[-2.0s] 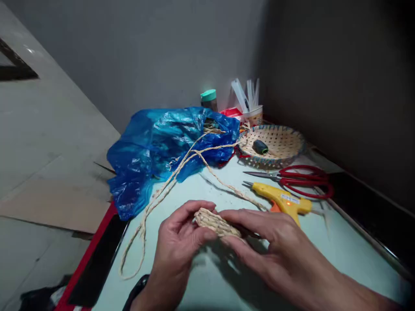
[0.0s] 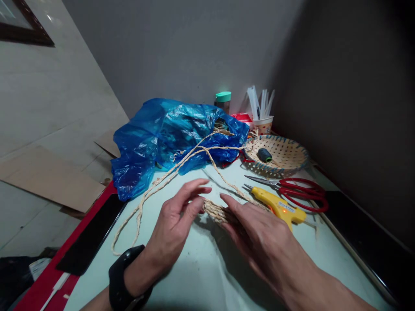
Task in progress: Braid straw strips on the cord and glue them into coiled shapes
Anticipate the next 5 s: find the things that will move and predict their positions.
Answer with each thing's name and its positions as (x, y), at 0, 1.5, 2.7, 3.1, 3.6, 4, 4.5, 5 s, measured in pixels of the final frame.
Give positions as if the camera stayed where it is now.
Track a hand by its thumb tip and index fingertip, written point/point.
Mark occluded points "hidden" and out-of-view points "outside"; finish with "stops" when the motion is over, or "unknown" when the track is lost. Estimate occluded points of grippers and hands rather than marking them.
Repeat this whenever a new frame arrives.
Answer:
braided straw coil with loose ends: (217, 213) (213, 213) (209, 206) (204, 213) (211, 204) (206, 200) stops
left hand: (203, 198)/(210, 185) (197, 216)/(209, 204) (204, 219)/(205, 174) (192, 200)/(197, 196) (227, 216)/(231, 208) (218, 208)/(221, 203) (221, 208)/(224, 216) (224, 211)/(226, 221)
right hand: (229, 221)/(221, 198) (230, 227)/(231, 234) (232, 218)/(228, 223) (229, 225)/(226, 241) (229, 210)/(220, 246) (225, 223)/(224, 209) (235, 222)/(228, 227) (234, 227)/(228, 232)

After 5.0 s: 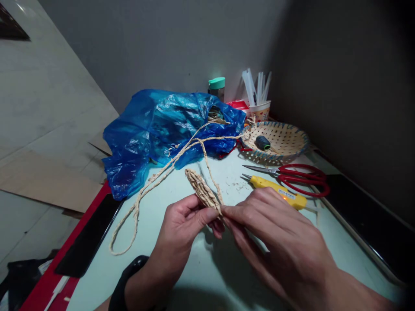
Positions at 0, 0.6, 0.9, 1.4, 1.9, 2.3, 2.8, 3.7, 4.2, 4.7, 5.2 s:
braided straw coil with loose ends: (204, 194) (198, 189) (199, 191) (210, 195) (237, 204) (236, 198) (234, 197) (235, 192) (235, 191) (233, 192) (226, 189)
left hand: (221, 203)/(223, 214) (212, 196)/(215, 197) (218, 199)/(222, 207) (222, 206)/(228, 214) (245, 231)/(255, 247) (237, 229)/(245, 244) (225, 217)/(226, 242) (222, 207)/(239, 236) (221, 209)/(216, 205) (219, 206)/(218, 209) (223, 216)/(219, 216)
right hand: (232, 220)/(225, 225) (229, 223)/(210, 198) (232, 219)/(221, 219) (232, 216)/(222, 212) (233, 200)/(224, 206) (231, 197)/(228, 211) (218, 217)/(214, 197) (227, 207)/(231, 226) (226, 205)/(233, 220) (229, 206)/(222, 219) (223, 204)/(231, 210)

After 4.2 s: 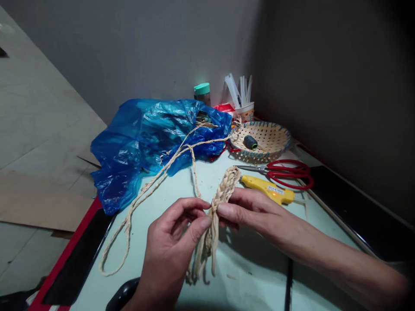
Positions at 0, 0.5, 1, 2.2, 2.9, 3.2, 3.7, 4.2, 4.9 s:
braided straw coil with loose ends: (224, 194) (221, 195) (214, 193) (207, 189) (209, 189) (209, 188) (202, 194) stops
left hand: (211, 212)/(207, 209) (209, 210)/(208, 213) (214, 220)/(210, 220) (211, 211)/(209, 208) (215, 214)/(212, 210) (213, 213)/(213, 211) (209, 213)/(214, 219) (216, 213)/(213, 199) (206, 209)/(200, 216)
right hand: (214, 209)/(223, 223) (217, 209)/(213, 223) (212, 208)/(221, 213) (214, 218)/(215, 227) (217, 211)/(219, 223) (219, 211)/(222, 224) (210, 217)/(214, 231) (210, 210)/(222, 236) (206, 210)/(215, 232)

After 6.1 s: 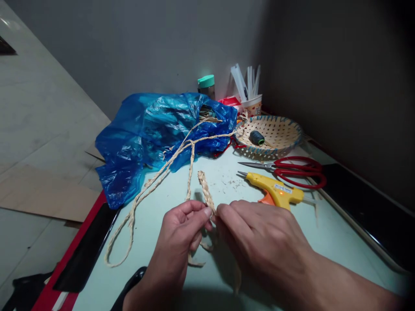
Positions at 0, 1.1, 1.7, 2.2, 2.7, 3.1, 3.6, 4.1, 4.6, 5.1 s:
braided straw coil with loose ends: (207, 195) (212, 188) (212, 184) (214, 176) (199, 189) (196, 189) (197, 187) (217, 192) (226, 192) (220, 190)
left hand: (211, 207)/(209, 215) (211, 211)/(211, 210) (208, 220)/(218, 217) (231, 241)/(240, 219) (214, 208)/(210, 211) (208, 205)/(204, 215) (203, 201)/(201, 204) (215, 213)/(215, 225) (217, 217)/(219, 222) (213, 211)/(210, 231)
right hand: (227, 217)/(228, 236) (211, 210)/(216, 220) (214, 203)/(221, 215) (219, 191)/(225, 200) (215, 212)/(206, 215) (222, 209)/(215, 211) (214, 234)/(199, 225) (212, 208)/(212, 200) (212, 204)/(210, 203) (215, 198)/(225, 211)

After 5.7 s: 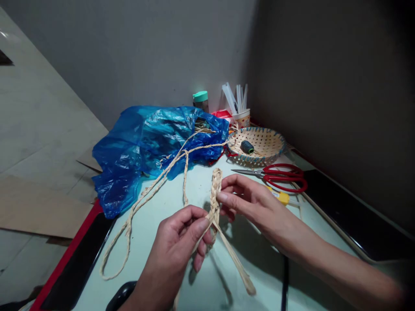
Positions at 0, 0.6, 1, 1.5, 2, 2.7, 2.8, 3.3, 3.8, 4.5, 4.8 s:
braided straw coil with loose ends: (215, 197) (207, 192) (213, 186) (207, 189) (207, 192) (205, 197) (204, 199) (197, 194) (195, 192) (206, 193) (206, 195)
left hand: (214, 214)/(213, 226) (208, 209)/(207, 217) (200, 219)/(209, 221) (217, 238)/(221, 221) (209, 208)/(213, 203) (215, 211)/(209, 212) (215, 211)/(208, 215) (208, 208)/(201, 212) (207, 208)/(202, 204) (205, 211)/(204, 212) (211, 217)/(207, 214)
right hand: (218, 192)/(223, 195) (206, 212)/(211, 223) (212, 206)/(215, 219) (208, 208)/(213, 218) (213, 206)/(224, 227) (212, 213)/(214, 228) (214, 217)/(214, 229) (215, 214)/(214, 220) (210, 222)/(206, 220) (209, 217)/(217, 228) (213, 220)/(219, 226)

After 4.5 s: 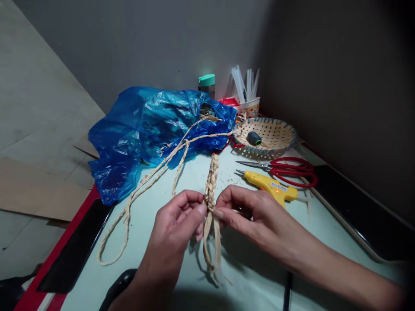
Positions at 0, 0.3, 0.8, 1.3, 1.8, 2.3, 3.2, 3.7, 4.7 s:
braided straw coil with loose ends: (211, 183) (211, 184) (208, 182) (210, 184) (200, 186) (208, 183) (207, 181) (210, 186) (204, 191)
left hand: (211, 202)/(208, 202) (218, 208)/(212, 205) (217, 207)/(206, 202) (213, 202)/(215, 192) (214, 196)/(211, 195) (219, 200)/(220, 195) (218, 202)/(206, 188) (219, 208)/(221, 212) (218, 207)/(215, 213)
right hand: (214, 208)/(222, 220) (218, 212)/(224, 218) (213, 213)/(217, 219) (220, 214)/(225, 220) (217, 218)/(227, 226) (222, 206)/(227, 216) (216, 213)/(221, 219) (220, 204)/(222, 212) (216, 205)/(215, 214)

